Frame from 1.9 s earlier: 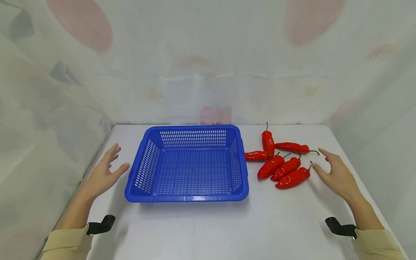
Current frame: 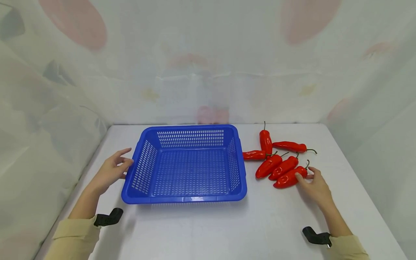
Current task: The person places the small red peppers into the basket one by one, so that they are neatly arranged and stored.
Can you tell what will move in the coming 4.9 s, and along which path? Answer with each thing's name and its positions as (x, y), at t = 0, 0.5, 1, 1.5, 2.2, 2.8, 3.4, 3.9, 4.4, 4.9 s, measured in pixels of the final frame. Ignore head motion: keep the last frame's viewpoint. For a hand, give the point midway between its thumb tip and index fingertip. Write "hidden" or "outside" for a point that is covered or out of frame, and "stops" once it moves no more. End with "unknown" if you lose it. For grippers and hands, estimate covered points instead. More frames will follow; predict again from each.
small red pepper: (291, 178) (292, 180) (295, 180) (300, 180) (301, 179) (300, 180) (305, 175) (300, 169) (291, 160) (280, 149)
right hand: (301, 173) (298, 170) (296, 169) (296, 167) (301, 167) (299, 168) (302, 161) (298, 155) (289, 146) (278, 134)

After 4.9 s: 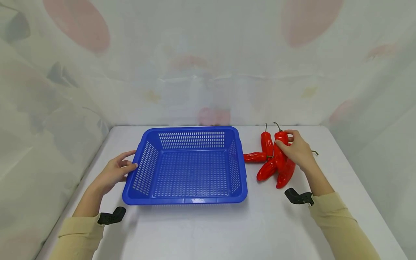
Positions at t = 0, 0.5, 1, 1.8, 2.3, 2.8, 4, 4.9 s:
small red pepper: (281, 151) (267, 141) (253, 137) (225, 140) (211, 144) (197, 150) (179, 160) (169, 168)
right hand: (279, 136) (266, 127) (250, 122) (220, 125) (207, 129) (192, 137) (174, 147) (164, 156)

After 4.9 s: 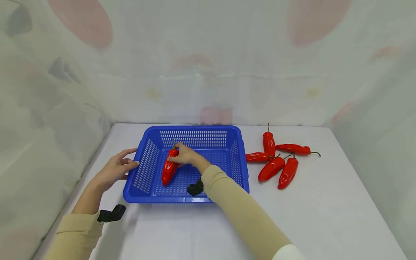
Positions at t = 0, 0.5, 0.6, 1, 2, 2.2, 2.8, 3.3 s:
small red pepper: (170, 167) (165, 170) (163, 171) (162, 173) (157, 178) stops
right hand: (166, 155) (160, 158) (159, 159) (159, 160) (157, 166) (156, 166) (160, 158) (161, 153)

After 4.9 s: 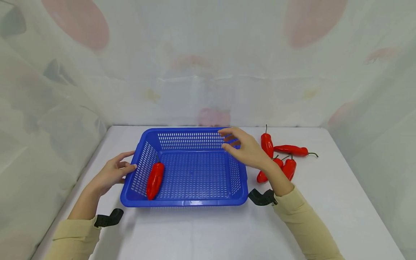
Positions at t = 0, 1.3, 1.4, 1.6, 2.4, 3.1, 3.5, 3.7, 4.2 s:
right hand: (217, 140) (276, 146) (281, 149) (287, 152) (292, 159) (289, 165) stops

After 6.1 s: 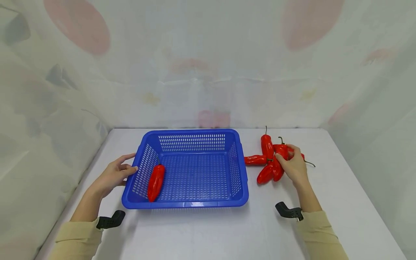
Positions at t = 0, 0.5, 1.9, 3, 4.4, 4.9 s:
small red pepper: (280, 163) (269, 154) (238, 142) (211, 149) (184, 160) (176, 166)
right hand: (281, 150) (269, 141) (235, 128) (207, 135) (177, 148) (169, 153)

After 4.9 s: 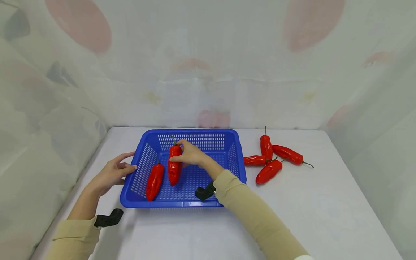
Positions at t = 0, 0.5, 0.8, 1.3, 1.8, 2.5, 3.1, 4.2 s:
small red pepper: (175, 165) (173, 169) (172, 171) (171, 177) (171, 181) (167, 182) stops
right hand: (168, 152) (167, 156) (166, 159) (166, 165) (165, 169) (163, 170) (163, 169) (173, 152)

